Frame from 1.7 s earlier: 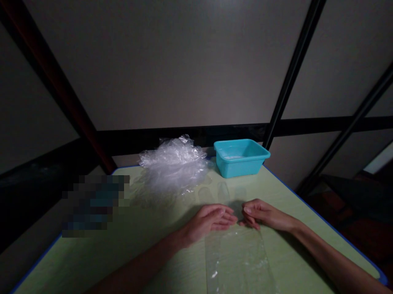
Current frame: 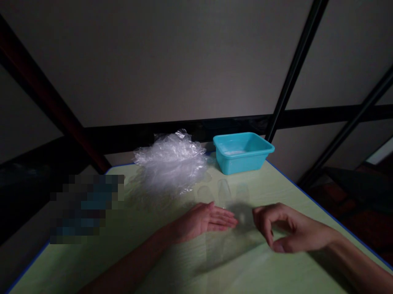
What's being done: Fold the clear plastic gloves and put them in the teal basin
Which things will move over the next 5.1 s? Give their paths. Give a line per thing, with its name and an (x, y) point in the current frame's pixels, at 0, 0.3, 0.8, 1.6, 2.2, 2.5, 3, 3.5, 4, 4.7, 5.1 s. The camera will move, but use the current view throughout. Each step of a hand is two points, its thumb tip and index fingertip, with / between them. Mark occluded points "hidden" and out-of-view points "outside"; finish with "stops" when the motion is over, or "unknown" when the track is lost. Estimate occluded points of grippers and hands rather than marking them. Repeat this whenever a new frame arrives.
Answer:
clear plastic glove: (235, 231) (235, 211) (232, 209) (231, 209) (230, 207) (229, 208) (228, 206) (228, 206) (228, 206) (229, 205) (228, 201)
left hand: (214, 202)/(234, 218) (209, 208)/(235, 218) (216, 202)/(228, 205) (214, 200)/(225, 200) (208, 197)/(201, 175) (229, 236)/(234, 204) (233, 251)/(232, 213) (230, 249)/(232, 211) (222, 237)/(229, 218) (223, 235)/(229, 219) (222, 232)/(229, 216)
right hand: (275, 254)/(274, 252) (260, 196)/(263, 198) (255, 212)/(257, 212) (246, 208)/(247, 201) (253, 198)/(248, 193) (237, 236)/(225, 202) (237, 243)/(226, 202) (241, 241)/(226, 203) (257, 228)/(256, 230) (258, 227)/(251, 227) (257, 214)/(247, 211)

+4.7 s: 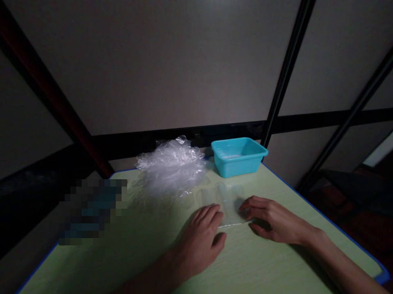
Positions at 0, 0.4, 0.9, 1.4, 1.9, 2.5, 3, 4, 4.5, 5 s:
clear plastic glove: (227, 206) (226, 202) (228, 212) (230, 218) (221, 227) stops
left hand: (221, 235)/(227, 219) (220, 232)/(227, 216) (216, 198)/(213, 206) (213, 207)/(208, 200) (200, 193)/(199, 183) (225, 232)/(219, 202) (219, 227)/(217, 199) (207, 201)/(210, 212) stops
right hand: (255, 226)/(247, 226) (253, 213)/(244, 211) (251, 202)/(250, 197) (249, 199)/(250, 202) (265, 257)/(248, 253) (231, 244)/(223, 201) (235, 241)/(226, 201) (260, 246)/(255, 252) (258, 242)/(254, 248) (261, 244)/(261, 253)

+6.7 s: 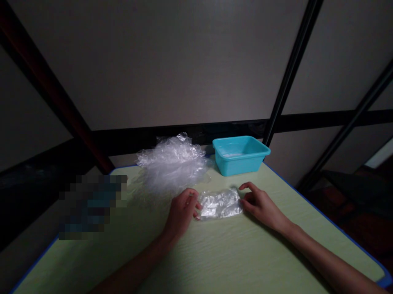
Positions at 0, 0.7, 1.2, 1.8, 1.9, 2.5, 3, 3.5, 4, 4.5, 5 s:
left hand: (197, 195)/(199, 198) (197, 197)/(195, 194) (197, 196)/(197, 193) (238, 224)/(227, 195) (236, 224)/(225, 195) (216, 219)/(210, 194) (206, 216)/(208, 191) (212, 225)/(222, 225) (216, 231)/(226, 230) (214, 224)/(226, 215) (216, 221)/(225, 215)
right hand: (242, 201)/(239, 193) (240, 203)/(234, 197) (225, 218)/(225, 193) (229, 214)/(224, 193) (229, 214)/(224, 193) (229, 215)/(226, 193) (243, 201)/(233, 192) (240, 226)/(237, 226) (237, 222)/(240, 226) (236, 228)/(231, 221) (232, 215)/(226, 216)

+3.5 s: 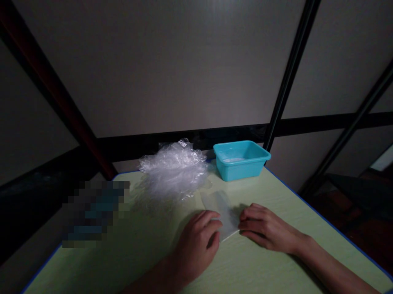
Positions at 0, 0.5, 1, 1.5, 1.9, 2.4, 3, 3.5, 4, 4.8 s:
clear plastic glove: (222, 214) (221, 213) (222, 213) (222, 211) (217, 204) stops
left hand: (214, 232)/(224, 232) (218, 239)/(228, 237) (216, 231)/(228, 222) (218, 227)/(227, 221) (210, 211)/(209, 199) (210, 210)/(202, 190) (206, 211)/(205, 198) (213, 222)/(220, 202) (217, 227)/(220, 204) (213, 227)/(216, 198)
right hand: (242, 233)/(239, 233) (239, 229)/(243, 233) (238, 235)/(233, 227) (234, 221)/(228, 223) (221, 200)/(227, 204) (226, 198)/(224, 192) (211, 229)/(212, 196) (215, 231)/(214, 197) (215, 233)/(214, 199) (229, 214)/(227, 216)

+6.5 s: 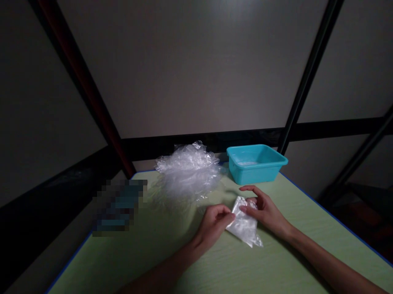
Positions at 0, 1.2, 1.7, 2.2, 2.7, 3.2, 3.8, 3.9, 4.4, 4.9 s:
clear plastic glove: (243, 222) (234, 212) (233, 208) (236, 203) (238, 203) (255, 195) (273, 177) (266, 180) (260, 193) (259, 199)
teal plastic basin: (256, 164) (256, 164) (256, 164) (256, 164) (256, 164) (253, 161) (266, 182) (266, 184) (269, 190) (272, 190)
left hand: (235, 216)/(232, 222) (228, 212)/(228, 201) (227, 211)/(224, 194) (224, 183)/(220, 178) (235, 160)/(229, 163) (237, 161)/(235, 162) (233, 181)/(235, 180) (234, 184)/(235, 182) (237, 189)/(240, 184) (238, 188)/(242, 183)
right hand: (240, 207)/(239, 191) (236, 216)/(231, 202) (236, 211)/(233, 195) (241, 204)/(237, 190) (245, 199)/(241, 190) (263, 186)/(258, 178) (283, 166)/(272, 150) (280, 170)/(269, 153) (272, 178)/(265, 181) (274, 192)/(262, 194)

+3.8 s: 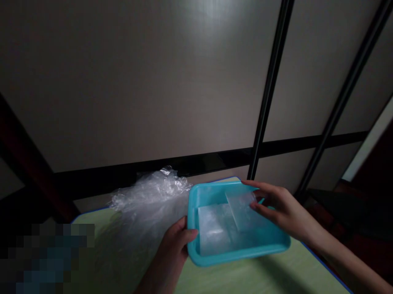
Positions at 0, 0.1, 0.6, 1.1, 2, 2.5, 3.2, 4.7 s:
clear plastic glove: (244, 210) (239, 213) (235, 225) (234, 231) (228, 199) stops
teal plastic basin: (236, 222) (236, 225) (241, 230) (243, 231) (233, 200) stops
clear plastic glove: hidden hidden hidden hidden hidden hidden (156, 236) (183, 262)
left hand: (199, 229)/(203, 224) (200, 233)/(203, 226) (204, 237)/(210, 226) (206, 236)/(211, 226) (211, 203)/(207, 207) (204, 204)/(202, 210) (160, 247)/(160, 231) (177, 275)/(184, 269)
right hand: (251, 203)/(240, 184) (249, 206)/(238, 185) (244, 210)/(237, 214) (248, 225)/(237, 228) (242, 214)/(239, 210) (241, 213)/(238, 202) (193, 275)/(180, 271) (196, 265)/(196, 272)

